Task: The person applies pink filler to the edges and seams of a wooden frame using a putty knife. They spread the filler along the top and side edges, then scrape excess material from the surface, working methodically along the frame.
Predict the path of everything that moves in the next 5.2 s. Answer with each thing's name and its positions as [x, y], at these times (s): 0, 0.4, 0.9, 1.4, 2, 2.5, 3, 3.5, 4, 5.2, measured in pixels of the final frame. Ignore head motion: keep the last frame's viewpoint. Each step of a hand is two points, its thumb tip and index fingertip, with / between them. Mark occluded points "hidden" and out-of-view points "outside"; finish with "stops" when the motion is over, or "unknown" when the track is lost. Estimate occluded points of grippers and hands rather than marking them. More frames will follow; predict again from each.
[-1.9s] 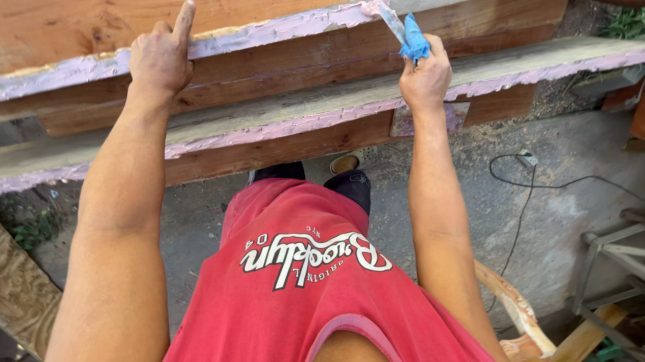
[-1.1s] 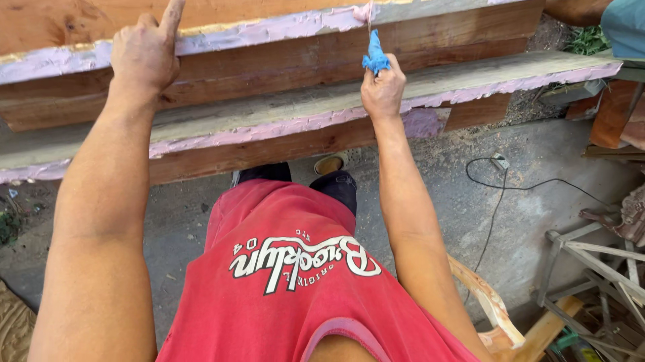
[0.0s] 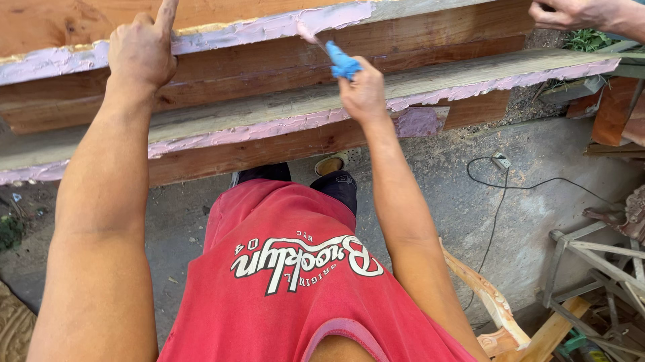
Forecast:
putty knife with blue-wrapped handle: [335, 56] [394, 54] [366, 56] [341, 66] [406, 44] [399, 45] [419, 48] [421, 45] [428, 45] [443, 42]
left hand: [158, 47]/outside [158, 49]/[168, 2] [158, 49]/[167, 14] [154, 48]/[164, 6] [155, 50]/outside stops
right hand: [342, 71]/[340, 67] [396, 70]/[400, 59] [364, 74]/[366, 64] [346, 82]/[346, 77] [405, 62]/[407, 46] [393, 67]/[393, 59] [415, 69]/[417, 65] [419, 66]/[418, 64] [416, 62]/[419, 57] [436, 56]/[437, 45]

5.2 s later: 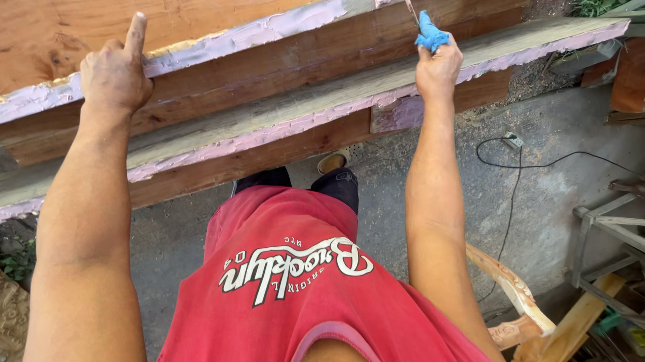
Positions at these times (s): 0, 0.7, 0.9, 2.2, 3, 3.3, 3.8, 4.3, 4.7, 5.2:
putty knife with blue-wrapped handle: [424, 27] [362, 41] [350, 45] [342, 58] [399, 34] [398, 33] [394, 33] [403, 33] [374, 33] [381, 45]
right hand: [419, 43]/[419, 31] [363, 58]/[361, 51] [352, 63]/[350, 57] [345, 75]/[344, 66] [402, 45]/[399, 24] [395, 45]/[394, 32] [388, 52]/[391, 46] [398, 52]/[403, 41] [371, 55]/[370, 44] [380, 62]/[380, 58]

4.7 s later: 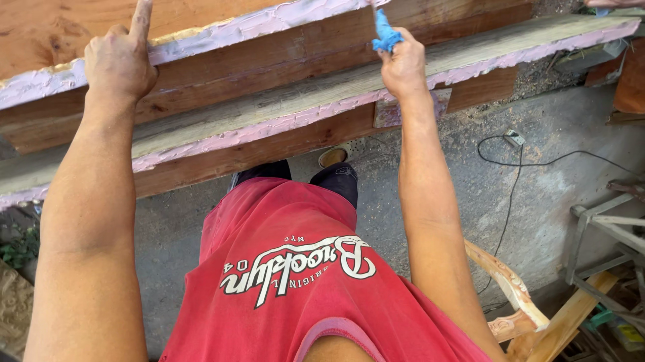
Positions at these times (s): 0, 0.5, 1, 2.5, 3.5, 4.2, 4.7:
putty knife with blue-wrapped handle: [383, 26] [390, 38] [427, 17] [470, 25] [467, 26] [422, 24] [454, 18]
left hand: [139, 60]/outside [137, 63]/outside [137, 65]/outside [139, 65]/[134, 5] [137, 70]/[131, 6] [137, 68]/[136, 1] [142, 66]/[143, 2]
right hand: [379, 49]/[379, 37] [389, 56]/[388, 51] [416, 24]/[417, 23] [469, 31]/[471, 22] [456, 39]/[460, 28] [413, 42]/[412, 41] [450, 38]/[448, 27]

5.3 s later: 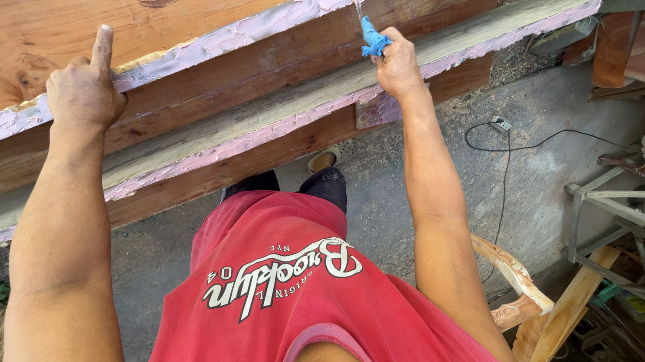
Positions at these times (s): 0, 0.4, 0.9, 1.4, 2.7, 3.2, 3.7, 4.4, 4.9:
putty knife with blue-wrapped handle: [369, 33] [418, 22] [399, 27] [346, 51] [362, 31] [310, 41] [311, 47] [321, 51] [351, 148]
left hand: [111, 96]/[103, 31] [110, 94]/[101, 29] [107, 89]/[104, 27] [112, 85]/[105, 21] [115, 79]/[113, 21] [116, 78]/[118, 21] [114, 76]/[115, 19] [105, 80]/[97, 27] [133, 95]/[112, 35]
right hand: [375, 54]/[370, 48] [405, 40]/[404, 28] [393, 47]/[396, 38] [349, 67]/[348, 61] [354, 50]/[354, 38] [316, 62]/[310, 55] [314, 66]/[312, 56] [317, 65]/[315, 64] [351, 163]/[352, 156]

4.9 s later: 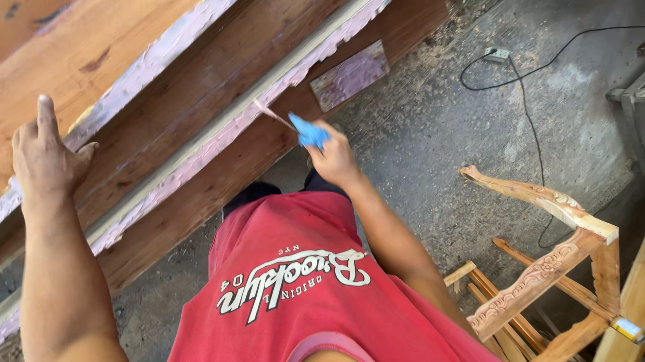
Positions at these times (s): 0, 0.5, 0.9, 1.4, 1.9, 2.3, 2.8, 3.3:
putty knife with blue-wrapped handle: [301, 128] [396, 138] [390, 80] [402, 97] [402, 138] [323, 167] [359, 151] [388, 186]
small wooden mixing board smeared with pink filler: [350, 75] [350, 75] [357, 73] [364, 96] [356, 90] [275, 116] [290, 139] [356, 128]
left hand: [90, 148]/[44, 102] [303, 139]/[299, 136] [321, 106]/[300, 98] [334, 125]/[329, 115] [315, 160]/[312, 132] [267, 175]/[266, 150] [260, 200]/[262, 168] [305, 186]/[306, 160]
right hand: [307, 142]/[305, 135] [392, 145]/[390, 141] [385, 81]/[382, 75] [401, 100]/[396, 95] [398, 158]/[398, 141] [321, 185]/[324, 182] [360, 174]/[351, 184] [381, 196]/[375, 195]

